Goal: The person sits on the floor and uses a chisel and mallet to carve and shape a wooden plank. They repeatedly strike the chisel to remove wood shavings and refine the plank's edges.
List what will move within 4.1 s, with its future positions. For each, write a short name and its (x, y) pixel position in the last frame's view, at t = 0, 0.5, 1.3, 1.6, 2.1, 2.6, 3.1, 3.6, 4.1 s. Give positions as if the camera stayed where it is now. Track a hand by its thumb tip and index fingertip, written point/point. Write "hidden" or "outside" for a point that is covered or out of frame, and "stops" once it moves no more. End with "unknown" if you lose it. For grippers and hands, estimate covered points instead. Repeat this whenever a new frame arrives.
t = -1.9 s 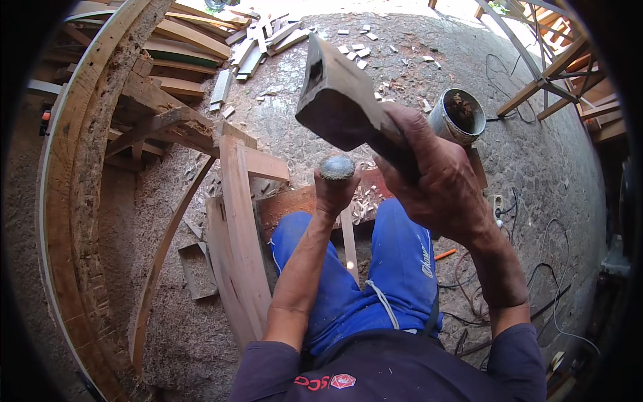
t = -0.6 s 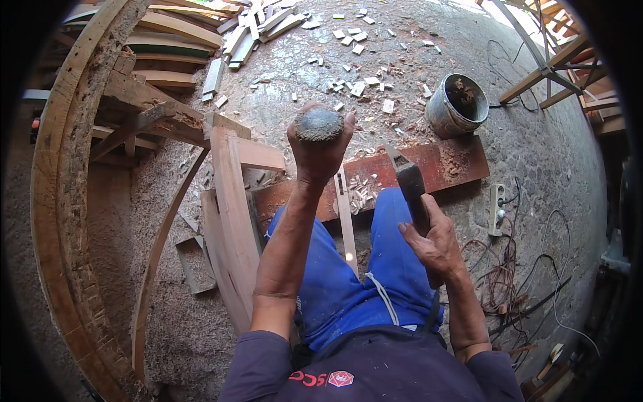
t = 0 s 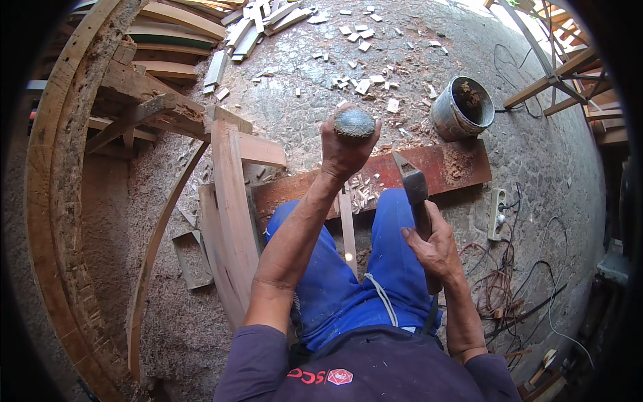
hatchet with wooden handle: (418, 201) (414, 190) (345, 97) (346, 99) (351, 105) (413, 168) (412, 174) (413, 172) (419, 163)
chisel with wooden handle: (353, 129) (341, 146) (330, 135) (336, 137) (336, 142) (331, 137) (331, 139) (326, 124) (316, 170)
left hand: (377, 125)/(363, 119) (365, 140)/(354, 136) (345, 109)/(342, 106) (348, 102)/(341, 100) (347, 108)/(342, 110) (336, 107)/(335, 112) (338, 106)/(336, 110) (340, 128)/(325, 117) (324, 168)/(307, 153)
right hand: (404, 229)/(413, 207) (405, 211)/(412, 178) (375, 108)/(362, 97) (372, 110)/(364, 101) (378, 124)/(368, 107) (412, 184)/(415, 165) (409, 186)/(415, 165) (410, 187)/(416, 168) (343, 200)/(345, 194)

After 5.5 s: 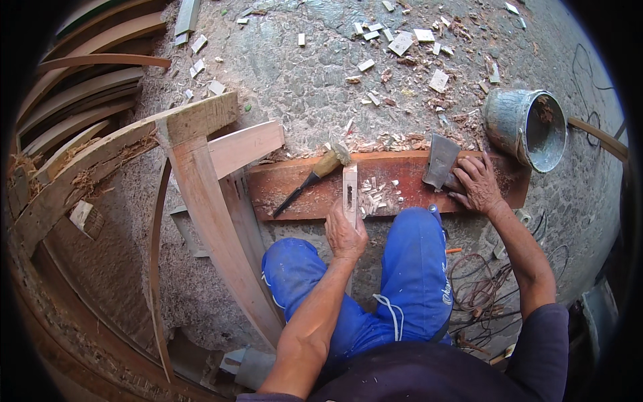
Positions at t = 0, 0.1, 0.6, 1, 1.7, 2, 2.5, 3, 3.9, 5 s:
narrow wooden rail with mortise slot: (349, 251) (349, 243) (349, 249) (344, 281) (345, 299) (343, 333) (343, 333) (343, 333) (351, 264) (325, 250)
curved wooden frame piece with two short crosspieces: (226, 246) (226, 246) (226, 246) (226, 246) (226, 246) (226, 246) (226, 246) (261, 301) (279, 371) (294, 362)
left hand: (359, 215)/(341, 196) (358, 218)/(340, 198) (365, 210)/(346, 193) (351, 251)/(333, 249) (352, 244)/(334, 244) (340, 241)/(312, 228) (300, 326)/(274, 338) (281, 311)/(264, 313) (298, 376)/(285, 384) (318, 370)/(303, 377)
right hand: (453, 194)/(455, 169) (454, 197)/(456, 171) (457, 187)/(458, 162) (447, 177)/(451, 153) (444, 163)/(447, 140) (447, 151)/(450, 125) (437, 152)/(442, 128) (435, 179)/(436, 160) (359, 239)/(338, 242) (325, 232)/(314, 229)

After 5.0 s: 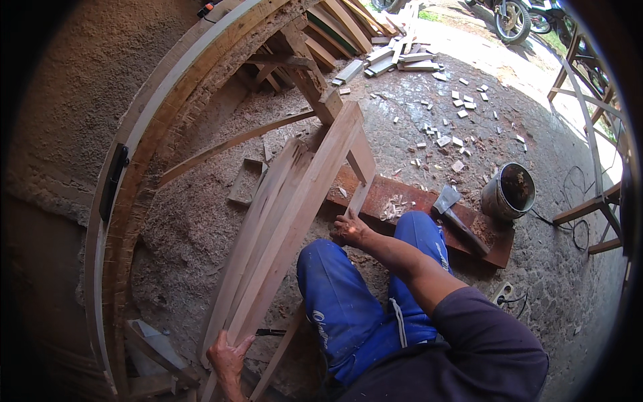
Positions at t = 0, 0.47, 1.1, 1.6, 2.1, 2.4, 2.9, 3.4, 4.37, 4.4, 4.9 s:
hatchet with wooden handle: (451, 215) (451, 215) (452, 212) (446, 194) (363, 107) (363, 119) (358, 121) (410, 205) (438, 213) stops
curved wooden frame piece with two short crosspieces: (281, 246) (280, 237) (282, 236) (288, 237) (291, 254) (286, 266) (289, 243) (293, 229) (277, 248) stops
right hand: (341, 241)/(334, 235) (341, 241)/(332, 233) (446, 212)/(449, 195) (442, 207)/(447, 200) (386, 111)/(378, 102) (389, 125)/(378, 115) (380, 136)/(374, 121) (403, 219)/(408, 206) (431, 222)/(428, 209) (432, 223)/(428, 209) (431, 220)/(433, 212)

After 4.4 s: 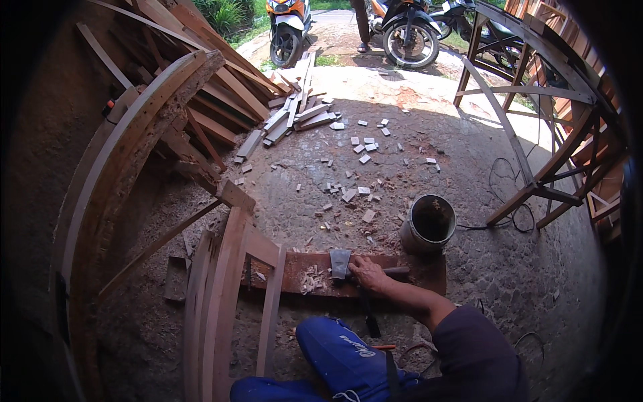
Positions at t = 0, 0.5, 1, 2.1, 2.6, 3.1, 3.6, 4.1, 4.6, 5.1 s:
narrow wooden rail with mortise slot: (266, 347) (266, 347) (266, 347) (266, 347) (266, 347) (266, 347) (240, 384) (258, 382) (256, 352) (255, 361)
curved wooden frame piece with two short crosspieces: (220, 337) (223, 338) (220, 354) outside outside outside (227, 377) (222, 378) (228, 363) (224, 365)
left hand: outside outside outside outside outside outside outside outside (239, 356)/(221, 340) (239, 360)/(221, 344)
right hand: (357, 278)/(350, 266) (355, 275)/(356, 267) (350, 266)/(353, 263) outside outside outside outside (258, 231)/(235, 224) (309, 246)/(303, 221) (342, 274)/(345, 265)

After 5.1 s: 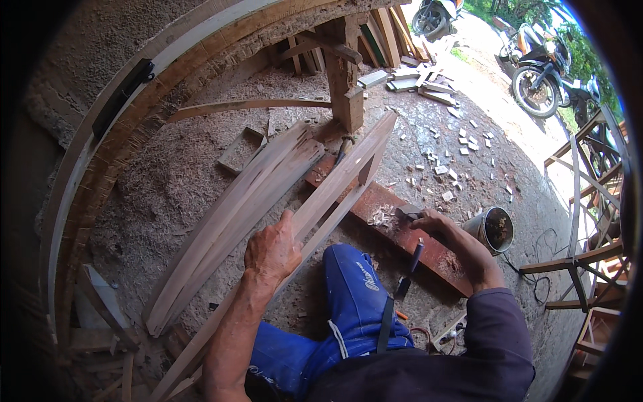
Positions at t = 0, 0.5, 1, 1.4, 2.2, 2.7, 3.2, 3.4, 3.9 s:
hatchet with wooden handle: (420, 221) (425, 104) (407, 121) (402, 122) (401, 103) (394, 92) (134, 326) (130, 373) (142, 378)
narrow wooden rail with mortise slot: (299, 259) (292, 271) (307, 251) (302, 257) (293, 263) (248, 322) (230, 345) (225, 347) (223, 351)
curved wooden frame piece with two short crosspieces: (275, 246) (277, 247) (278, 254) (284, 249) (275, 254) (197, 348) (178, 358) stops
left hand: (297, 247)/(287, 223) (299, 244)/(287, 217) (302, 242)/(293, 224) (306, 246)/(295, 225) (297, 239)/(290, 223) (187, 347)/(182, 350) (165, 350)/(173, 355) (166, 347)/(176, 354) (169, 345)/(177, 353)
right hand: (414, 226)/(417, 220) (403, 117)/(418, 94) (405, 134)/(409, 120) (413, 137)/(411, 125) (407, 114)/(403, 101) (398, 108)/(381, 88) (145, 331)/(144, 313) (141, 377)/(134, 363) (152, 382)/(142, 371)

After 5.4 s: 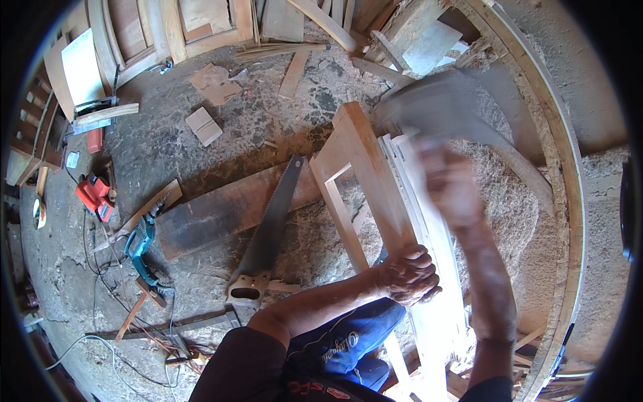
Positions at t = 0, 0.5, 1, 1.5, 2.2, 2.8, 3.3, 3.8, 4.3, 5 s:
hatchet with wooden handle: (432, 136) (400, 158) (478, 359) outside outside (366, 400) outside outside outside hidden
narrow wooden rail with mortise slot: (369, 283) (373, 292) (400, 307) (396, 340) (407, 355) (395, 348) (403, 358) (406, 364) outside outside
curved wooden frame piece with two short crosspieces: (407, 266) (407, 266) (413, 289) (414, 330) (420, 351) (378, 365) (392, 370) (428, 355) outside outside
left hand: (435, 288)/(422, 282) (434, 283)/(420, 278) (418, 266)/(410, 267) (426, 280)/(408, 255) (410, 346)/(422, 326) (383, 337)/(398, 329) (423, 344)/(429, 316) (449, 252)/(442, 242) (513, 380)/(514, 341) (401, 364)/(410, 354)
right hand: (407, 152)/(422, 158) (386, 170)/(403, 162) (448, 353)/(463, 343) outside outside (365, 390)/(358, 392) (395, 393)/(401, 380) (438, 386)/(431, 362) outside outside

